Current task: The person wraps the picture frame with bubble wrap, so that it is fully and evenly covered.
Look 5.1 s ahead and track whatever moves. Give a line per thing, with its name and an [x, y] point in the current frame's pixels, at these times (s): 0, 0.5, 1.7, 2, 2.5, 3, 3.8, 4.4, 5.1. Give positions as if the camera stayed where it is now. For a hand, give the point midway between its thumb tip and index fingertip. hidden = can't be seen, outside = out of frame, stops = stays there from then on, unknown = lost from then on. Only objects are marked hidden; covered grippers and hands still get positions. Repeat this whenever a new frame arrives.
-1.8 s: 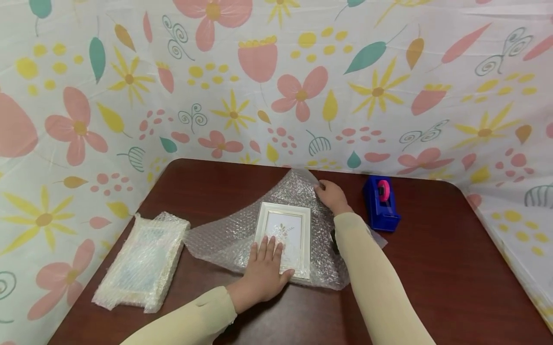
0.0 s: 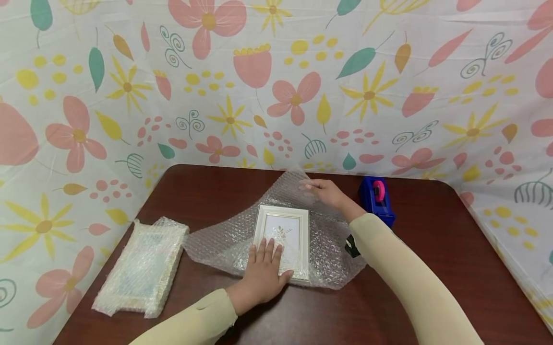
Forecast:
right hand: [311, 184] [311, 188] [312, 194] [310, 204] [302, 224] [300, 238] [300, 244] [300, 245] [299, 255]

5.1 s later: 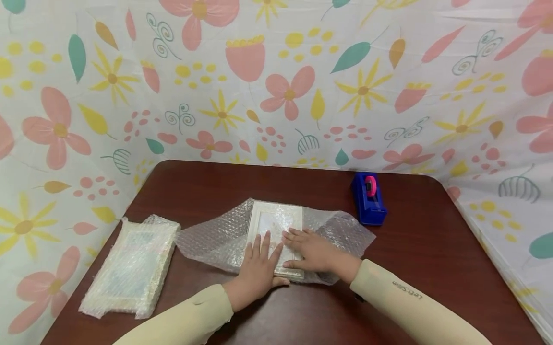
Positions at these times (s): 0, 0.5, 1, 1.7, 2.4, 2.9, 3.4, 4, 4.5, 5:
right hand: [293, 251] [293, 242] [346, 236] [360, 231] [337, 202] [301, 207] [281, 214] [281, 209] [295, 200] unknown

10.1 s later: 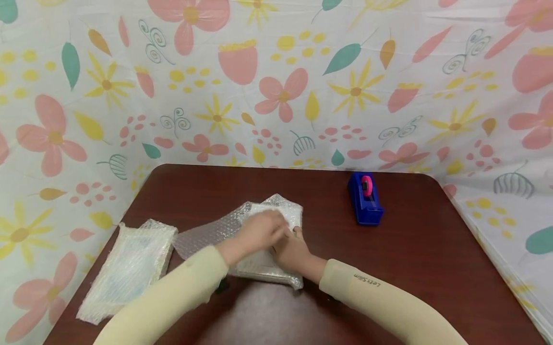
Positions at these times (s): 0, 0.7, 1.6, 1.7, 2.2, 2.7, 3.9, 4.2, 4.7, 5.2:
left hand: [296, 230] [294, 206] [286, 204] [285, 206] [282, 208] [281, 206] [232, 196] [222, 242] [217, 274] [220, 271]

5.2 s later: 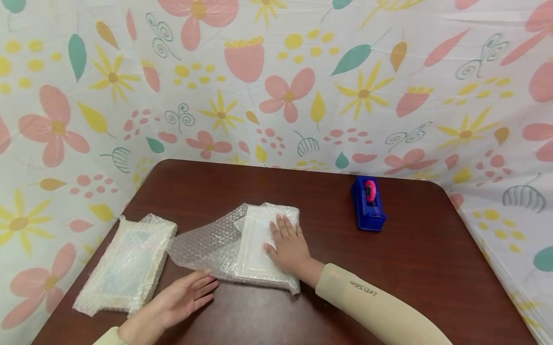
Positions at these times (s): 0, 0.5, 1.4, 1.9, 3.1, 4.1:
left hand: [218, 271] [233, 266] [255, 246] [267, 249] [276, 258] [283, 265]
right hand: [277, 233] [277, 233] [278, 234] [277, 235] [282, 234] [282, 223]

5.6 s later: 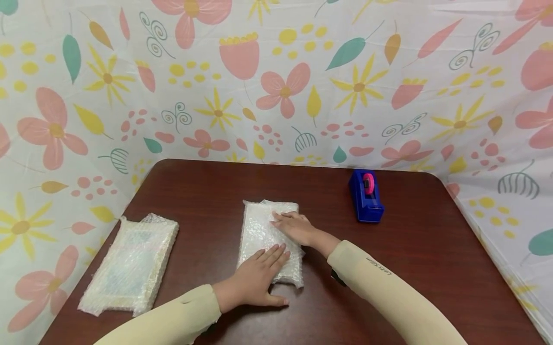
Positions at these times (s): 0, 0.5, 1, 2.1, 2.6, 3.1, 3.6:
right hand: [282, 222] [282, 222] [283, 228] [304, 215] [334, 216] [377, 189] [393, 197]

